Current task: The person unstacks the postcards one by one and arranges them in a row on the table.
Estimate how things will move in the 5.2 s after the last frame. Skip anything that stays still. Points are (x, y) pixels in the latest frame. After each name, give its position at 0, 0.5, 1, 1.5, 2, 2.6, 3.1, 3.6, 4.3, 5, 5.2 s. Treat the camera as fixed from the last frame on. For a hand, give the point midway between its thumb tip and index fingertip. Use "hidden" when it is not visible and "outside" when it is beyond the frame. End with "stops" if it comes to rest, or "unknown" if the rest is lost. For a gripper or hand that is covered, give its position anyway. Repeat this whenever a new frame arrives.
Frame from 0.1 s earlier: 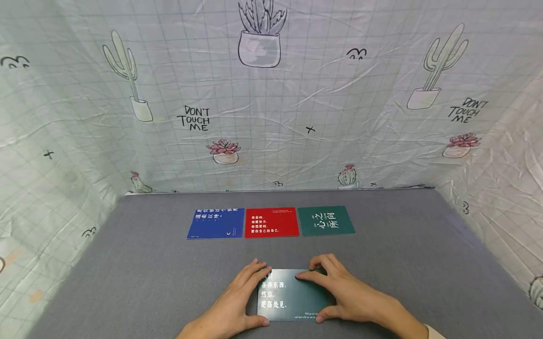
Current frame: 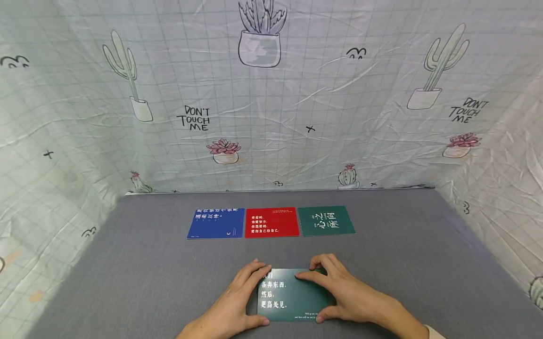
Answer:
dark green postcard with four lines of white text: (293, 295) (294, 295) (299, 286) (307, 271) (316, 258) (326, 247) (335, 236) (347, 230) (366, 226) (377, 222) (380, 222)
left hand: (269, 296) (271, 297) (273, 288) (282, 275) (292, 261) (305, 250) (313, 239) (324, 232) (342, 229) (355, 225) (358, 226)
right hand: (303, 299) (304, 300) (310, 288) (320, 273) (328, 260) (339, 251) (348, 241) (360, 232) (375, 229) (387, 223) (391, 222)

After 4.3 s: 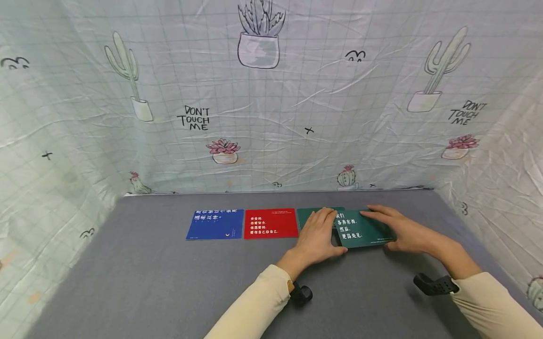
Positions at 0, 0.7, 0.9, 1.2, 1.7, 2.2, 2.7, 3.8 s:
dark green postcard with four lines of white text: (364, 228) (375, 224) (379, 224) (382, 221) (380, 222) (378, 222) stops
left hand: (341, 230) (353, 226) (356, 227) (360, 224) stops
right hand: (374, 230) (385, 225) (389, 224) (393, 222) (392, 222) (389, 224) (388, 225) (384, 220)

